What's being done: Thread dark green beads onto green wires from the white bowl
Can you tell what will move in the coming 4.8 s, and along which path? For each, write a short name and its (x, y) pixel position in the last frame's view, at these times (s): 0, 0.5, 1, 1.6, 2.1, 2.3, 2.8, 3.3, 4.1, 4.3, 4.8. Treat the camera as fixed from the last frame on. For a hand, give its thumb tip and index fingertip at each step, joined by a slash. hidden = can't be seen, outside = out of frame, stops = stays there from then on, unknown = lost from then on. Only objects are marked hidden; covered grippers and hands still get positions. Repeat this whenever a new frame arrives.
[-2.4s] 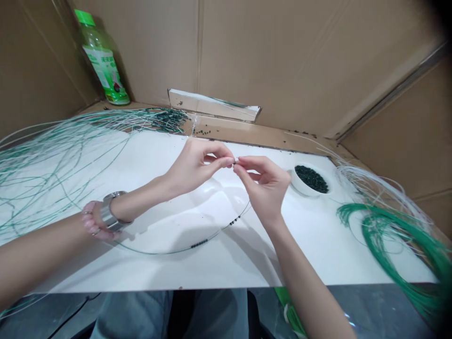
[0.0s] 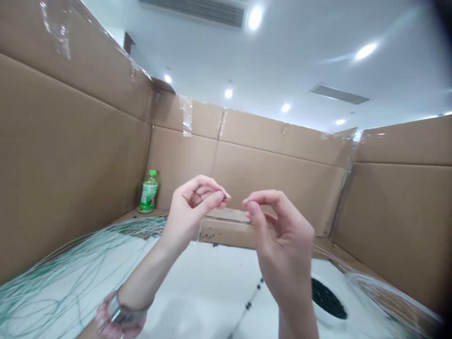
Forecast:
green wire strung with dark beads: (248, 306) (255, 246) (253, 245) (253, 243) (253, 239) (254, 239) (256, 241) (256, 239) (254, 235) (255, 236) (242, 262)
dark green bead: (225, 196) (232, 209) (232, 210) (234, 209) (231, 204) (232, 205) (233, 206) (234, 207) (231, 202) (234, 203) (236, 202)
left hand: (228, 194)/(220, 194) (231, 205)/(222, 205) (230, 207)/(223, 205) (232, 208)/(228, 205) (231, 203)/(225, 200) (234, 200)/(226, 202) (229, 203)/(225, 207) (231, 205)/(228, 208) (232, 198)/(233, 201) (235, 198)/(240, 203) (237, 199)/(241, 206)
right hand: (253, 204)/(247, 206) (238, 220)/(235, 227) (238, 217)/(236, 227) (240, 215)/(234, 220) (239, 213)/(235, 218) (240, 213)/(236, 218) (244, 213)/(236, 217) (244, 213)/(237, 217) (242, 210)/(236, 214) (245, 210)/(237, 214) (240, 204)/(238, 213)

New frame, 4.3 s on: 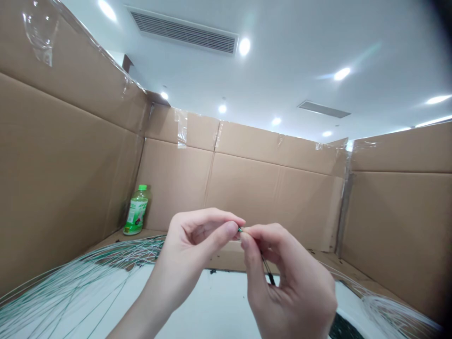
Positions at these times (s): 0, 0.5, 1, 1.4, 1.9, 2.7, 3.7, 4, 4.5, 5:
green wire strung with dark beads: (272, 280) (259, 327) (257, 324) (259, 327) (260, 330) (266, 333) (273, 333) (274, 322) outside outside
dark green bead: (239, 229) (242, 227) (239, 227) (236, 227) (238, 231) (236, 235) (239, 241) (238, 240) hidden hidden
left hand: (240, 222)/(246, 229) (242, 223)/(248, 232) (239, 226)/(242, 237) (233, 226)/(238, 234) (232, 233)/(240, 242) (225, 238)/(233, 244) (230, 240)/(240, 250) (229, 240)/(239, 250) (227, 230)/(229, 243) (215, 225)/(213, 227)
right hand: (253, 238)/(245, 245) (247, 230)/(245, 242) (245, 231)/(243, 239) (248, 235)/(244, 239) (253, 241)/(245, 249) (257, 246)/(253, 256) (256, 248)/(250, 259) (250, 246)/(249, 254) (237, 239)/(234, 239) (231, 248)/(233, 255)

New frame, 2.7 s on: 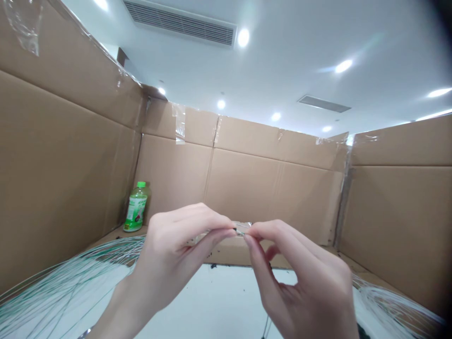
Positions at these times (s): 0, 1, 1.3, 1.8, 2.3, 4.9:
green wire strung with dark beads: (266, 328) (273, 328) (275, 317) outside outside outside
left hand: (224, 232)/(232, 239) (229, 234)/(240, 244) (229, 235)/(239, 244) (226, 225)/(228, 237) (214, 219)/(212, 222) unknown
right hand: (257, 240)/(253, 251) (256, 242)/(250, 254) (249, 240)/(248, 248) (236, 233)/(233, 233) (231, 243)/(233, 249) outside

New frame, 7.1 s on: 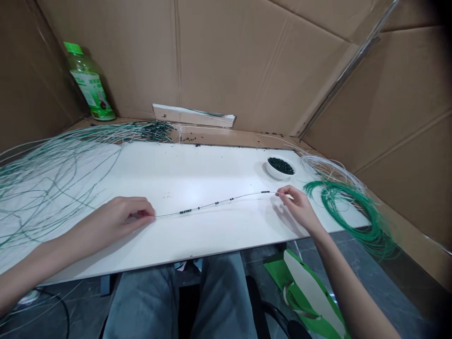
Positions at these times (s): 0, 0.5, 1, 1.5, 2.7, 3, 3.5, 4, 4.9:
green wire strung with dark beads: (208, 205) (223, 200) (192, 211) (212, 204) (230, 200) (246, 192) (248, 189) (246, 193) (244, 191)
left hand: (154, 215)/(152, 224) (164, 217)/(160, 223) (162, 215)/(161, 221) (163, 216)/(160, 220) (177, 208)/(172, 202) (267, 193)/(265, 186) (267, 191)/(266, 197) (263, 194)/(263, 200) (260, 190)/(258, 197)
right hand: (279, 195)/(278, 198) (181, 215)/(183, 214) (197, 207)/(197, 212) (229, 199)/(227, 205) (276, 205)/(274, 207) (275, 194)/(274, 198) (282, 200)/(282, 200) (271, 196)/(269, 198) (284, 198)/(281, 192)

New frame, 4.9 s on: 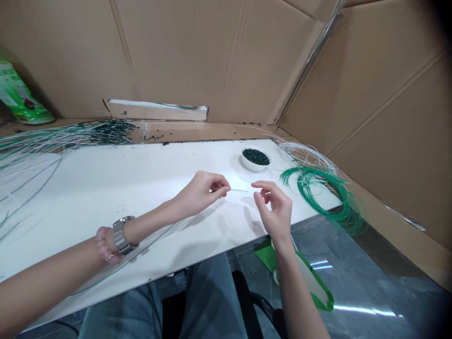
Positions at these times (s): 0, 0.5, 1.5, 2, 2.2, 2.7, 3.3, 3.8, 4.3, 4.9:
green wire strung with dark beads: (212, 192) (208, 207) (209, 198) (209, 205) (212, 207) (212, 206) (213, 207) (214, 217) (215, 220) (180, 257)
left hand: (228, 189)/(229, 196) (232, 180)/(233, 190) (200, 204)/(197, 212) (191, 208)/(179, 206) (195, 210)/(177, 209) (199, 201)/(174, 204) (201, 204)/(173, 201) (205, 217)/(190, 224) (202, 223)/(185, 225) (232, 208)/(223, 226)
right hand: (255, 193)/(251, 188) (240, 183)/(237, 184) (251, 188)/(250, 190) (253, 209)/(254, 210) (254, 214)/(254, 214) (245, 218)/(243, 219) (244, 213)/(242, 214) (248, 211)/(247, 212) (250, 211)/(248, 212) (234, 209)/(233, 209)

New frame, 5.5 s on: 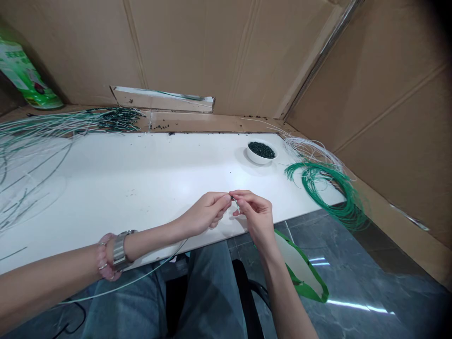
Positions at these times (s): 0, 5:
left hand: (232, 194)/(222, 210) (352, 161)/(350, 171)
right hand: (237, 199)/(235, 200) (350, 132)/(347, 130)

